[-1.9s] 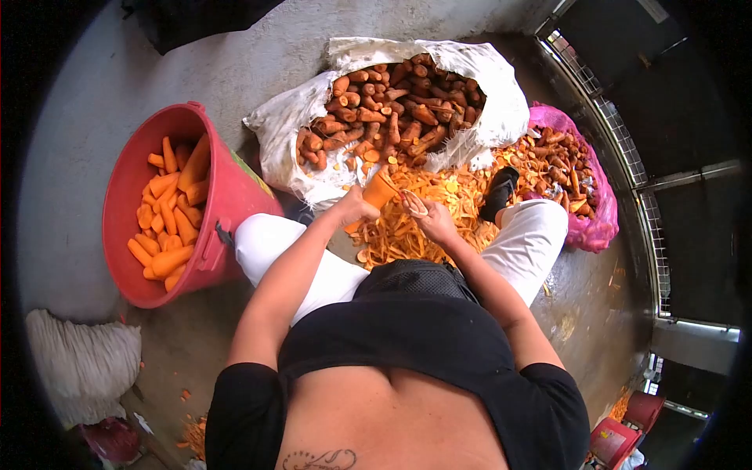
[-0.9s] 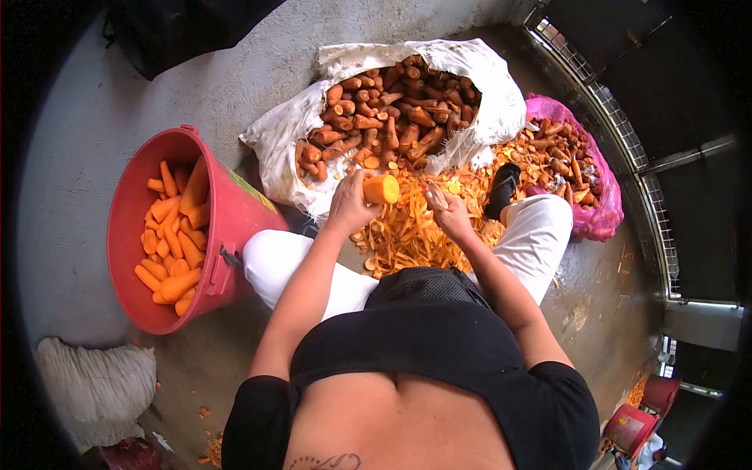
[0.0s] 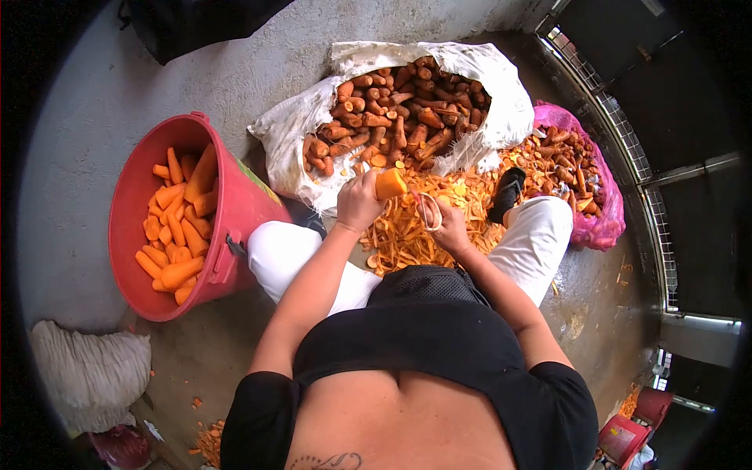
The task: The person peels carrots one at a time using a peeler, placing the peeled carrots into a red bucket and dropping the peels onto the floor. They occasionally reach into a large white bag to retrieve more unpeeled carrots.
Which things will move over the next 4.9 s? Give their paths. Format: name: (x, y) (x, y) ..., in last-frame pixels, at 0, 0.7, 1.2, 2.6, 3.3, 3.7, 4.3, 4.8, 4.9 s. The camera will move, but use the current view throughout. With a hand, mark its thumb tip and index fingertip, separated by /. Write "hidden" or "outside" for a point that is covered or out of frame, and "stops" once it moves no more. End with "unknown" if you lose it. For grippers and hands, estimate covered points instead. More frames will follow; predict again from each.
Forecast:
large peeled carrot: (387, 184) (391, 191) (361, 186) (145, 169) (182, 171) stops
Y-shaped peeler: (430, 213) (430, 206) (442, 204) (434, 219) (429, 218) (425, 210) (424, 166) (368, 79) (370, 79)
pink-handled knife: (417, 200) (420, 201) (440, 196) hidden hidden hidden (433, 205) stops
left hand: (382, 192)/(375, 174) (396, 196)/(386, 179) (368, 171)/(375, 177) (116, 152)/(127, 141) (308, 115)/(300, 104) (344, 147)/(335, 139) (370, 155)/(363, 147) stops
right hand: (421, 208)/(423, 204) (425, 208)/(433, 210) (436, 204)/(440, 225) (426, 221)/(442, 230) (425, 229)/(439, 230) (421, 216)/(431, 217) (421, 171)/(432, 167) (376, 82)/(382, 78) (377, 82)/(382, 78)

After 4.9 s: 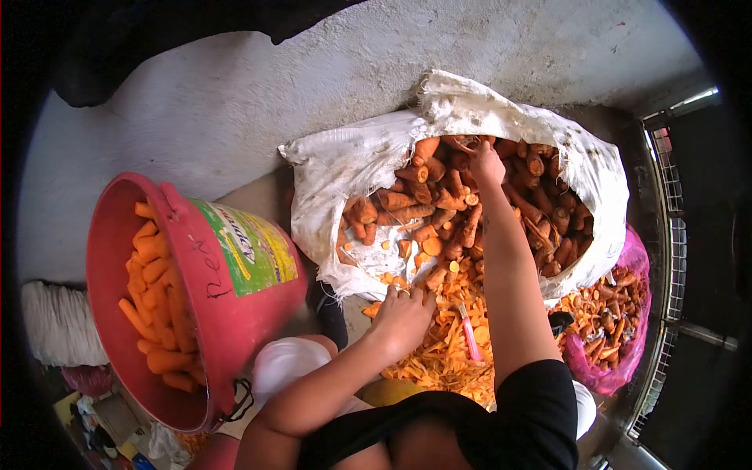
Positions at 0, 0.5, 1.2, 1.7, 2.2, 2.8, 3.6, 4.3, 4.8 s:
large thick carrot: hidden (488, 198) (451, 338) (436, 332) (434, 364) (435, 369) (447, 414) (423, 379) (424, 383)
Y-shaped peeler: (466, 145) (530, 194) (466, 339) (493, 363) (466, 413) (464, 403) (480, 368) (504, 366) (505, 404)
pink-handled knife: (469, 334) (469, 334) (465, 323) (491, 342) (467, 372) (466, 358) (478, 347) (395, 352) (395, 352)
left hand: (428, 321)/(427, 295) (437, 283)/(412, 252) (447, 367)/(439, 329) (414, 348)/(425, 314) (424, 370)/(416, 355) (407, 366)/(419, 360) (445, 422)/(449, 407) (416, 362)/(440, 356) (425, 365)/(443, 368)
right hand: (474, 154)/(483, 150) (520, 207)/(511, 195) (464, 343)/(478, 341) (485, 367)/(488, 359) (462, 411)/(465, 389) (456, 405)/(470, 382) (475, 370)/(481, 365) (502, 373)/(508, 345) (519, 403)/(519, 391)

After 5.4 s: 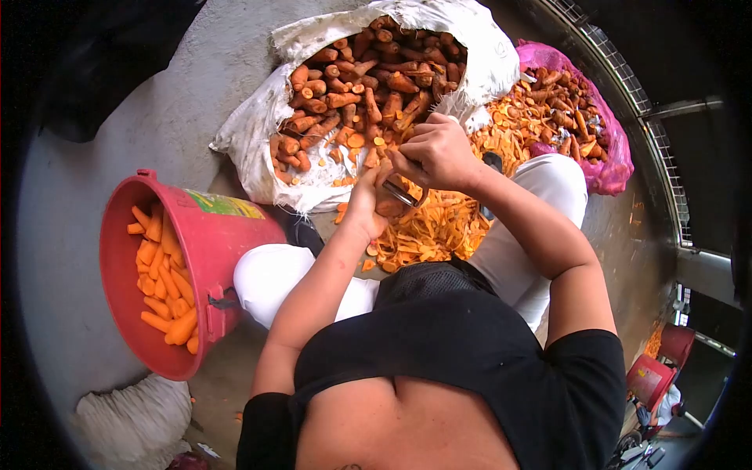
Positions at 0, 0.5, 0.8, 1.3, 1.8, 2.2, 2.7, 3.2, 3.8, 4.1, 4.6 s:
large thick carrot: (389, 197) (397, 203) (402, 206) (407, 207) (411, 201) (391, 175) (395, 180) (387, 178) (395, 184) stops
Y-shaped peeler: (404, 188) (409, 200) (415, 205) (422, 188) (451, 138) (433, 127) (434, 132) (411, 145) (415, 179) (413, 182) (411, 185)
left hand: (380, 164)/(398, 164) (389, 169)/(402, 176) (393, 174)/(410, 177) (395, 173)/(421, 181) (406, 181)/(425, 184) (409, 164)/(400, 154) (385, 148)/(410, 159) (376, 154)/(396, 160) (385, 160)/(406, 161) (388, 163)/(410, 164) (386, 162)/(408, 167)
right hand: (397, 153)/(421, 163) (399, 167)/(426, 174) (405, 168)/(432, 177) (422, 153)/(437, 163) (453, 110)/(470, 128) (430, 119)/(447, 124) (439, 140)/(455, 130) (424, 146)/(421, 140) (424, 144)/(444, 154) stops

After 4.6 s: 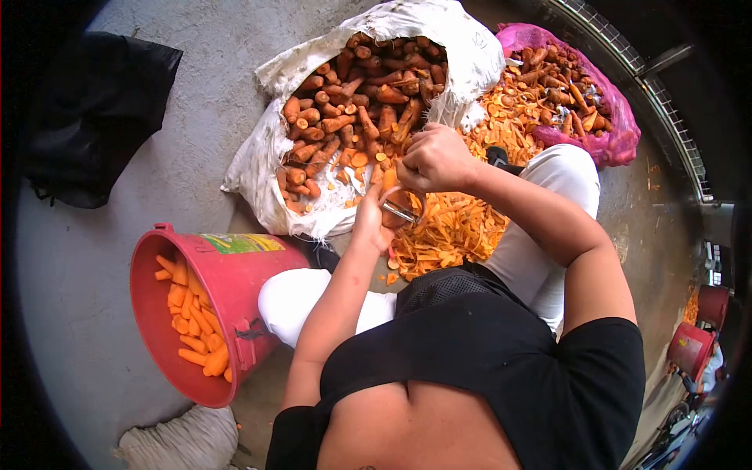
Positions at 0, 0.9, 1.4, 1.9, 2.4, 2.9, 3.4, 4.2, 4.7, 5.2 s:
Y-shaped peeler: (402, 202) (410, 149) (392, 196) (395, 197) (400, 207) (432, 135) (392, 199) (423, 139) (388, 196) (391, 196)
left hand: (379, 182)/(401, 182) (367, 174)/(390, 175) (371, 180)/(389, 178) (370, 181)/(392, 178) (373, 180)/(397, 177) (379, 185)/(410, 190) (372, 181)/(388, 178) (382, 185)/(407, 188) (368, 180)/(384, 175) (371, 182)/(387, 177)
right hand: (406, 164)/(426, 169) (415, 120)/(428, 135) (393, 158)/(420, 165) (398, 166)/(417, 168) (401, 167)/(423, 170) (438, 106)/(454, 118) (391, 159)/(418, 166) (425, 110)/(444, 120) (388, 155)/(414, 162) (392, 158)/(418, 164)

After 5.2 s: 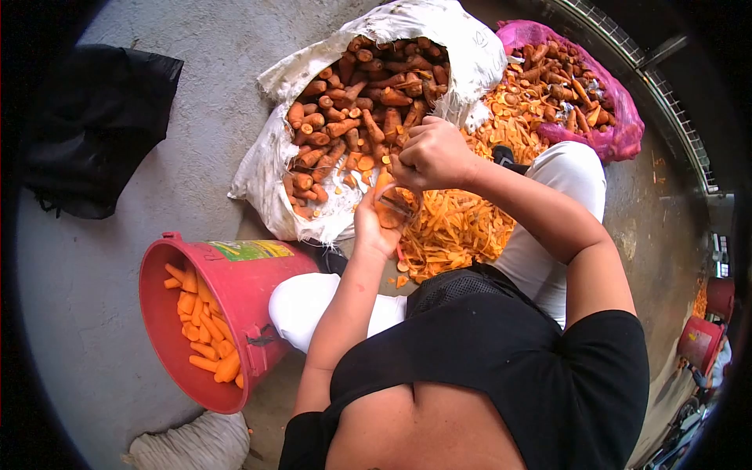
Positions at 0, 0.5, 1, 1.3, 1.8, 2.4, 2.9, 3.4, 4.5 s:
Y-shaped peeler: (398, 200) (402, 196) (408, 172) (401, 203) (402, 188) (400, 195) (401, 205) (436, 129) (398, 193)
right hand: (398, 162)/(425, 167) (405, 156)/(426, 165) (409, 138)/(428, 147) (400, 165)/(424, 168) (403, 149)/(423, 155) (399, 153)/(421, 158) (399, 165)/(421, 168) (431, 98)/(454, 112) (399, 150)/(418, 156)

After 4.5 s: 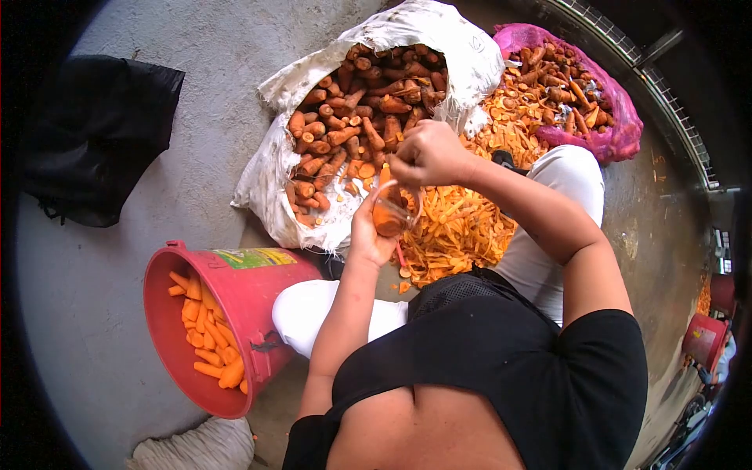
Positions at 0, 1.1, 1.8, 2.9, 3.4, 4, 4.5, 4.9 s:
Y-shaped peeler: (397, 201) (406, 170) (397, 209) (400, 197) (402, 187) (399, 204) (396, 212) (407, 157)
left hand: (370, 186)/(392, 182) (381, 197)/(403, 197) (378, 194)/(391, 189) (371, 188)/(397, 181) (378, 199)/(402, 198) (374, 191)/(392, 186) (372, 193)/(392, 190) (378, 195)/(402, 195)
right hand: (397, 159)/(415, 164) (410, 135)/(434, 148) (396, 172)/(418, 174) (398, 158)/(416, 163) (403, 152)/(426, 157) (398, 164)/(418, 170) (396, 173)/(419, 177) (412, 125)/(430, 139)

